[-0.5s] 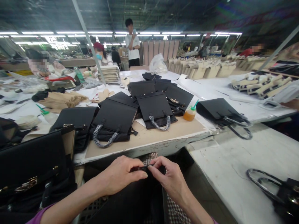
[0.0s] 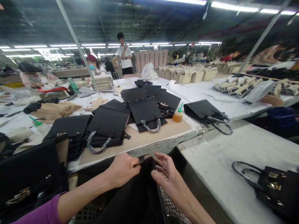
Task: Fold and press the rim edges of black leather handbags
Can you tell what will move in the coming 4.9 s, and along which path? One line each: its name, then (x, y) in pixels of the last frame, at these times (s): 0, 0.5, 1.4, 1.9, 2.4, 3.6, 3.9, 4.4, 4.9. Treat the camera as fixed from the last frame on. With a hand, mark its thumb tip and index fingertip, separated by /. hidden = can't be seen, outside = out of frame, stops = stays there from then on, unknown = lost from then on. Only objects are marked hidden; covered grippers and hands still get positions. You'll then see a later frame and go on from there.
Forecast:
black leather handbag: (135, 196) (145, 199) (152, 211) (157, 208) (158, 208) (157, 206) (155, 206) (154, 208) (151, 208)
left hand: (139, 166)/(132, 174) (143, 169)/(151, 168) (149, 183)/(147, 177) (152, 178)/(146, 176) (150, 180)/(146, 177) (153, 174)/(149, 172) (152, 175)/(148, 173) (152, 176)/(147, 174) (148, 177)/(143, 175)

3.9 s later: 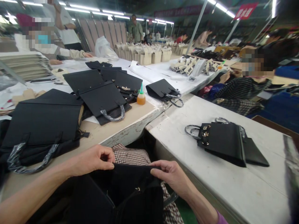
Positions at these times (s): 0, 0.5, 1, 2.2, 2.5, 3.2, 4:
black leather handbag: (119, 196) (118, 198) (114, 201) (113, 200) (113, 200) (114, 202) (106, 204)
left hand: (114, 166)/(109, 166) (114, 167)/(108, 167) (109, 170)/(103, 171) (108, 171)/(102, 171) (109, 170)/(102, 170) (106, 172)/(100, 173) (107, 171)/(103, 171)
right hand: (151, 170)/(147, 167) (149, 168)/(149, 166) (150, 175)/(149, 172) (148, 167)/(147, 169) (149, 167)/(147, 170) (147, 169)/(146, 172) (114, 175)/(113, 166)

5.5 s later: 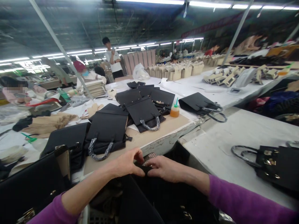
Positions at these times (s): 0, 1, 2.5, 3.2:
black leather handbag: (161, 199) (170, 203) (272, 179) (240, 127)
left hand: (143, 174)/(141, 161) (148, 173)/(151, 177) (169, 151)/(164, 157) (145, 122)/(143, 120)
right hand: (150, 175)/(149, 176) (154, 172)/(160, 179) (292, 142)/(284, 154) unknown

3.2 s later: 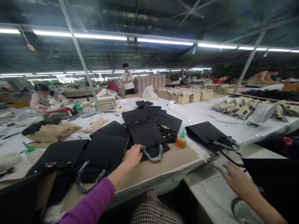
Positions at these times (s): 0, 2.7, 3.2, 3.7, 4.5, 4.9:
black leather handbag: (147, 137) outside outside outside outside outside
left hand: (144, 152)/(142, 147) outside outside outside outside outside

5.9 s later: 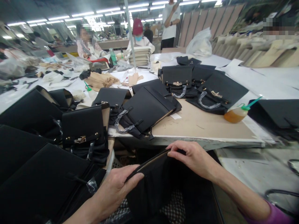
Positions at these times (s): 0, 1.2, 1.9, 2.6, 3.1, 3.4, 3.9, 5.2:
black leather handbag: (173, 190) (171, 192) (165, 193) (172, 191) (192, 191) (189, 190) (191, 190) (199, 192)
left hand: (141, 174)/(146, 173) (141, 179)/(144, 178) (156, 160)/(151, 171) (172, 167)/(171, 159) (185, 165)/(185, 163) (188, 162)/(184, 167) (189, 163)/(183, 165) (194, 163)/(190, 165)
right hand: (169, 153)/(168, 154) (171, 159)/(175, 161) (165, 159)/(162, 159) (173, 159)/(172, 158) (200, 167)/(205, 170) (200, 165)/(205, 170) (201, 165)/(205, 170) (211, 171)/(217, 175)

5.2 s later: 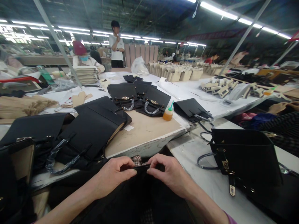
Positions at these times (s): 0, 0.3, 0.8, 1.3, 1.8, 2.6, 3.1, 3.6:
black leather handbag: (143, 198) (136, 196) (148, 209) (164, 222) (169, 216) (175, 223) (172, 220) (172, 217)
left hand: (136, 171)/(135, 173) (135, 177)/(141, 168) (160, 176)/(162, 174) (175, 182)/(170, 182) (176, 177)/(170, 179) (175, 177)/(170, 179) (174, 177)/(170, 180) (176, 176)/(171, 177)
right hand: (150, 170)/(153, 171) (167, 214)/(160, 172) unknown

